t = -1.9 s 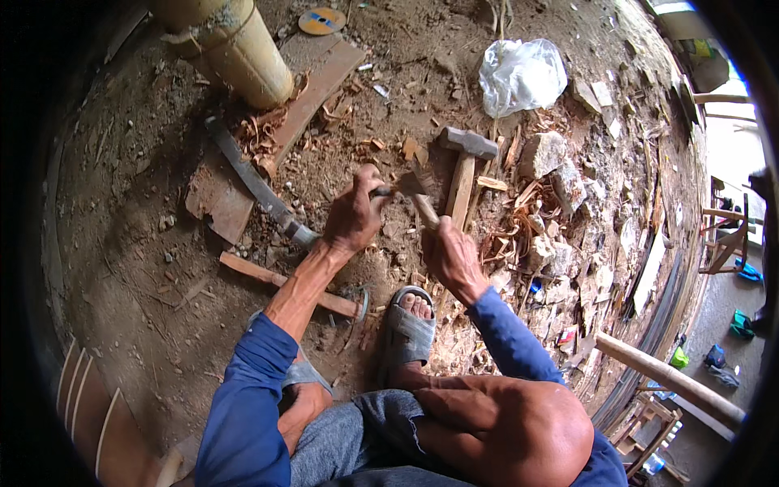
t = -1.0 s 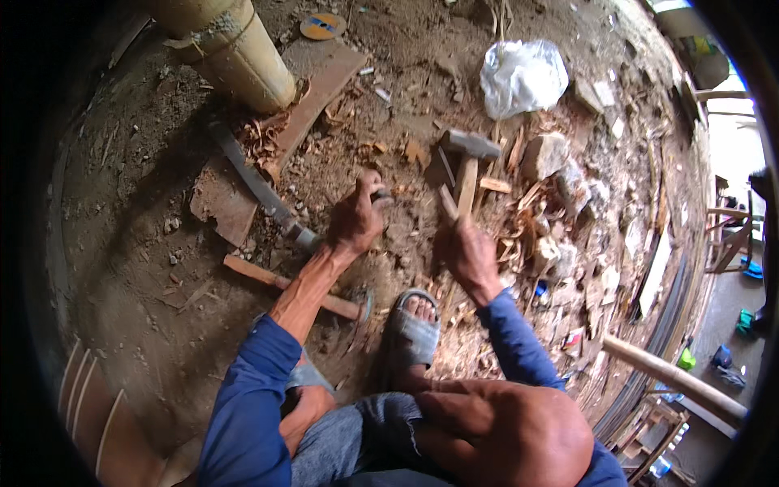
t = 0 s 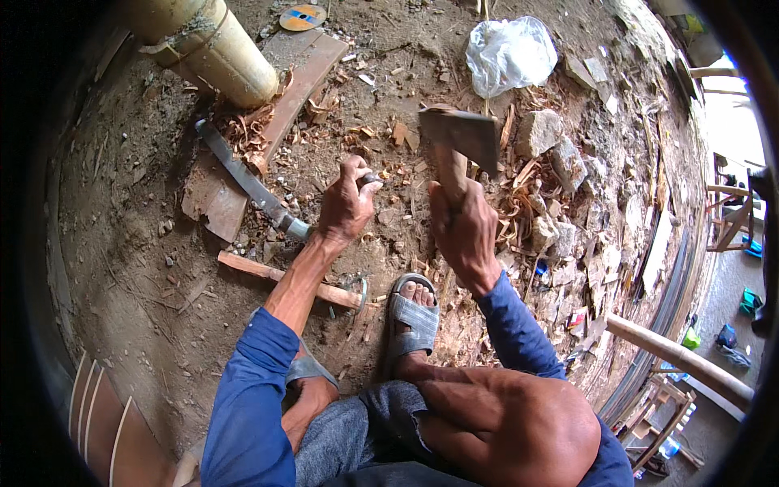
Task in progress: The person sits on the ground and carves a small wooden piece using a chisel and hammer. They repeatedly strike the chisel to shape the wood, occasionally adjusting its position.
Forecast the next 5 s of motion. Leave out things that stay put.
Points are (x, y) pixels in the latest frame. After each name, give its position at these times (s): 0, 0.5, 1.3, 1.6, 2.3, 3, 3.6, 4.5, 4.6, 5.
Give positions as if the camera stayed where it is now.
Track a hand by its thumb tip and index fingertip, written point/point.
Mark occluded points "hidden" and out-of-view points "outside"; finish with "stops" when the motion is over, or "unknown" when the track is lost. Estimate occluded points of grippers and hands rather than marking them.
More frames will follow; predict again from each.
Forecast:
hatchet with wooden handle: (454, 178) (451, 200) (450, 212) (438, 190) (478, 178) (458, 173) (462, 198) (453, 207) (447, 214) (433, 217)
small dark metal hammer head: (368, 180) (379, 167) (383, 164) (379, 163) (379, 169) (408, 173) (401, 190) (402, 173) stops
left hand: (376, 183)/(362, 165) (387, 165)/(376, 154) (392, 176)/(388, 147) (385, 170)/(377, 133) (388, 172)/(377, 142) (395, 170)/(398, 142) (407, 207)/(402, 171) (395, 187)/(400, 159) stops
right hand: (435, 199)/(451, 195) (438, 216)/(450, 214) (435, 226)/(446, 226) (433, 208)/(448, 203) (441, 194)/(456, 183) (447, 189)/(463, 192) (452, 215)/(460, 213) (446, 227)/(458, 226) (442, 232)/(454, 230) (435, 237)/(445, 236)

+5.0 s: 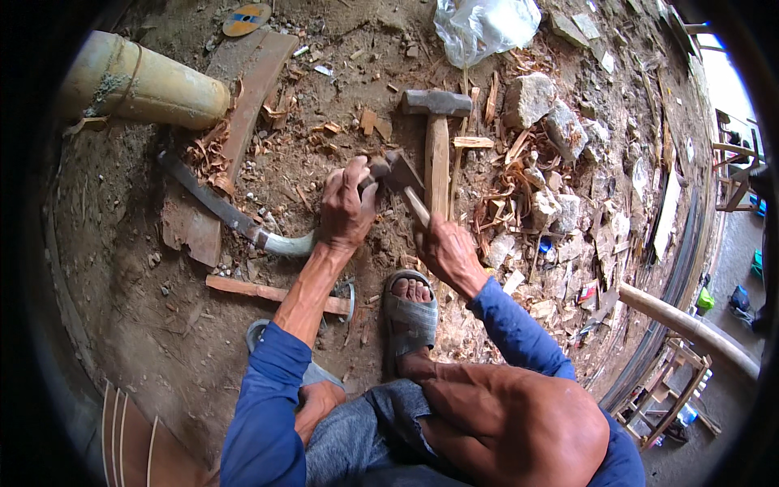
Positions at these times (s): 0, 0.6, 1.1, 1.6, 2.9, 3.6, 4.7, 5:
hatchet with wooden handle: (417, 208) (418, 231) (435, 218) (434, 207) (437, 196) (434, 200) (425, 196) (424, 198)
left hand: (371, 187)/(366, 157) (372, 182)/(362, 153) (371, 180)/(363, 153) (379, 166)/(360, 130) (379, 179)/(369, 145) (385, 172)/(372, 134) (382, 171)/(373, 148) (383, 173)/(375, 149)
right hand: (422, 230)/(433, 228) (419, 251)/(433, 252) (426, 237)/(439, 233) (432, 228)/(444, 218) (431, 222)/(443, 208) (431, 227)/(441, 208) (437, 218)/(443, 214) (430, 220)/(442, 213)

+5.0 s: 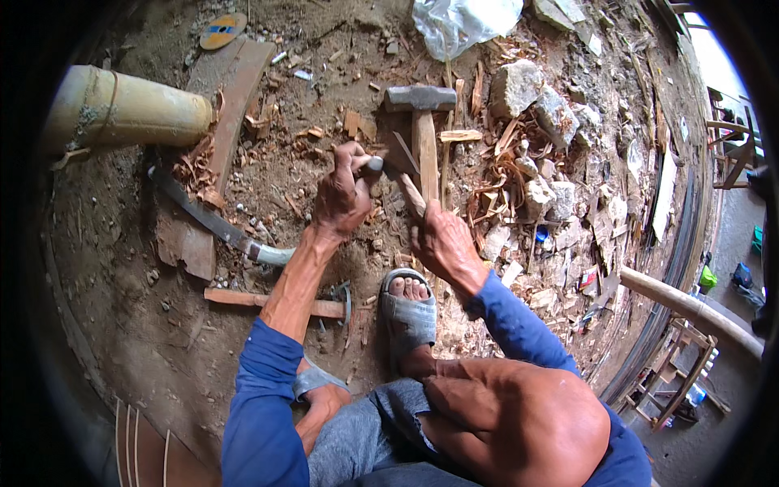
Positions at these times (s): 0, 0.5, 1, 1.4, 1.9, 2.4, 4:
hatchet with wooden handle: (414, 196) (438, 194) (412, 191) (410, 196) (428, 196) (422, 213) (440, 245)
small dark metal hammer head: (371, 166) (355, 168) (355, 172) (359, 173) (346, 173) (338, 181) (334, 194)
left hand: (370, 173)/(361, 151) (365, 175)/(346, 156) (365, 173)/(348, 159) (364, 175)/(348, 163) (355, 181)/(335, 162) (335, 188)/(323, 158) (316, 177)/(341, 175)
right hand: (421, 218)/(433, 210) (430, 217)/(440, 205) (417, 220)/(427, 213) (416, 221)/(425, 215) (419, 221)/(429, 209) (414, 234)/(422, 224) (399, 262)/(405, 238)

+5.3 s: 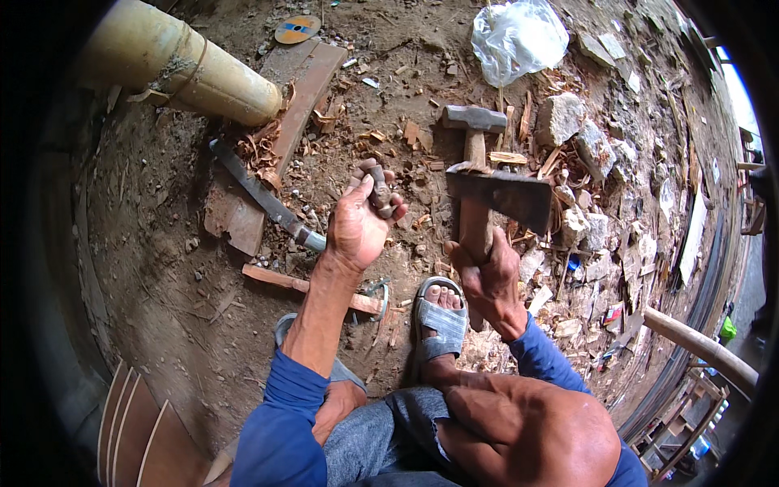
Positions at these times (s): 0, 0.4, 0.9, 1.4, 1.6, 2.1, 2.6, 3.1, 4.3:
hatchet with wooden handle: (478, 229) (469, 238) (434, 226) (439, 226) (479, 216) (451, 234) (424, 225) (454, 227) (432, 240)
small dark metal hammer head: (380, 191) (386, 191) (389, 184) (388, 190) (385, 188) (390, 192) (390, 194) (379, 193) (340, 206)
left hand: (366, 176)/(375, 161) (361, 170)/(379, 164) (363, 167)/(381, 164) (366, 166)/(383, 164) (361, 169)/(377, 163) (364, 171)/(383, 170) (368, 170)/(385, 172) (357, 169)/(378, 171) (340, 208)/(346, 168)
right hand: (449, 251)/(469, 233) (442, 251)/(455, 229) (441, 252)/(444, 230) (438, 240)/(446, 225) (453, 232)/(470, 211) (439, 251)/(453, 232) (431, 249)/(442, 231) (434, 238)/(448, 223) (416, 245)/(426, 250)

